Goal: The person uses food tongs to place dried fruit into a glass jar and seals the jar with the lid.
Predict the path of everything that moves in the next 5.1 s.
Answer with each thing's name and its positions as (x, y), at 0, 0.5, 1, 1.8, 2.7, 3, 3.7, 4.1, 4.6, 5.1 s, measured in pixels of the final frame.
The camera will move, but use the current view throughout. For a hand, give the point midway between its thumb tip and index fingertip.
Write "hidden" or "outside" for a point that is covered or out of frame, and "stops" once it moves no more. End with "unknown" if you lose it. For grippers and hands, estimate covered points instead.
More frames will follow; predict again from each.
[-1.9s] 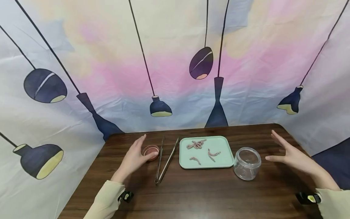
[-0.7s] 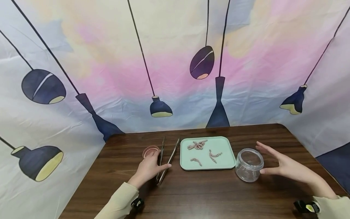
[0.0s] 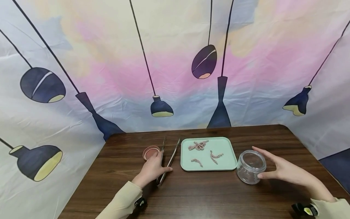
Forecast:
metal food tongs: (167, 161) (169, 160) (168, 154) (167, 144) (180, 154) (182, 159) (185, 167) (184, 168) (184, 168) (182, 166)
left hand: (163, 160) (165, 159) (162, 154) (159, 146) (171, 159) (172, 163) (174, 171) stops

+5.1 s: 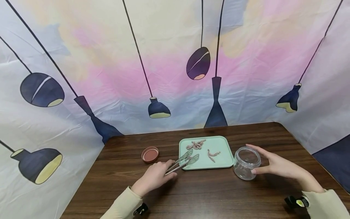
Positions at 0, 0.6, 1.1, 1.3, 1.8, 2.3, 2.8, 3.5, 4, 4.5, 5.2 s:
metal food tongs: (180, 165) (178, 162) (178, 162) (178, 162) (178, 157) (173, 143) (173, 142) (190, 137) (207, 135) (225, 141) (227, 145)
dried fruit strip: (190, 159) (188, 160) (188, 160) (188, 161) (191, 154) (185, 137) (184, 135) (203, 132) (221, 131) (243, 142) (237, 149)
left hand: (171, 169) (170, 167) (170, 167) (170, 167) (172, 162) (166, 150) (166, 149) (183, 144) (200, 143) (217, 148) (218, 151)

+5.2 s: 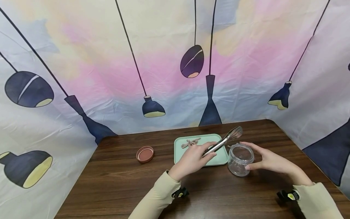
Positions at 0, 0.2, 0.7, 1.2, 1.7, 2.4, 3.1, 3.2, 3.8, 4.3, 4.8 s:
metal food tongs: (221, 142) (220, 140) (216, 138) (221, 148) (222, 150) (221, 150) (221, 145) (220, 143) (216, 133) (234, 134) (237, 138)
clear glass jar: (241, 160) (242, 160) (251, 153) (256, 147) (256, 147) (256, 147) (257, 147) (257, 147) (256, 146) (252, 147) (250, 148)
dried fruit strip: (230, 146) (230, 146) (230, 146) (230, 146) (230, 146) (232, 145) (233, 141) (233, 138) (230, 125) (250, 126) (254, 130)
left hand: (213, 149) (212, 147) (208, 144) (211, 154) (213, 155) (211, 157) (211, 153) (210, 151) (210, 141) (224, 143) (227, 148)
right hand: (239, 154) (241, 154) (250, 147) (255, 142) (257, 141) (256, 141) (257, 141) (257, 141) (256, 142) (251, 141) (249, 141)

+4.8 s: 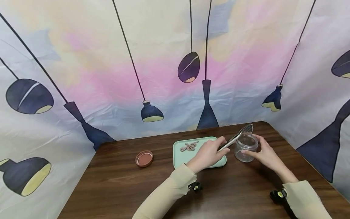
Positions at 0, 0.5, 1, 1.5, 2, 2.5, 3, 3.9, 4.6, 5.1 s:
metal food tongs: (234, 139) (230, 144) (229, 144) (230, 144) (229, 144) (215, 136) (215, 136) (196, 124) (193, 135) (195, 150)
dried fruit strip: (249, 130) (244, 135) (244, 135) (243, 136) hidden hidden hidden hidden hidden hidden
left hand: (225, 149) (222, 152) (221, 152) (220, 152) (220, 153) (209, 146) (208, 145) (189, 132) (186, 144) (187, 156)

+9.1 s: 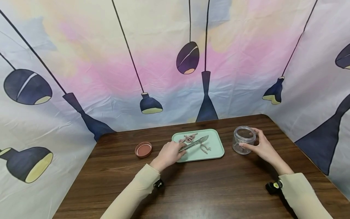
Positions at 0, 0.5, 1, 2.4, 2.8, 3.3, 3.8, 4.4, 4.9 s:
metal food tongs: (192, 144) (194, 143) (194, 148) (191, 138) (188, 130) (198, 124) (217, 117) (237, 119) (236, 129)
dried fruit strip: (205, 147) (205, 147) (205, 147) (204, 135) (201, 126) (212, 118) (233, 112) (255, 114) (253, 124)
left hand: (183, 149) (183, 148) (184, 150) (181, 142) (178, 134) (187, 128) (205, 123) (224, 125) (225, 134)

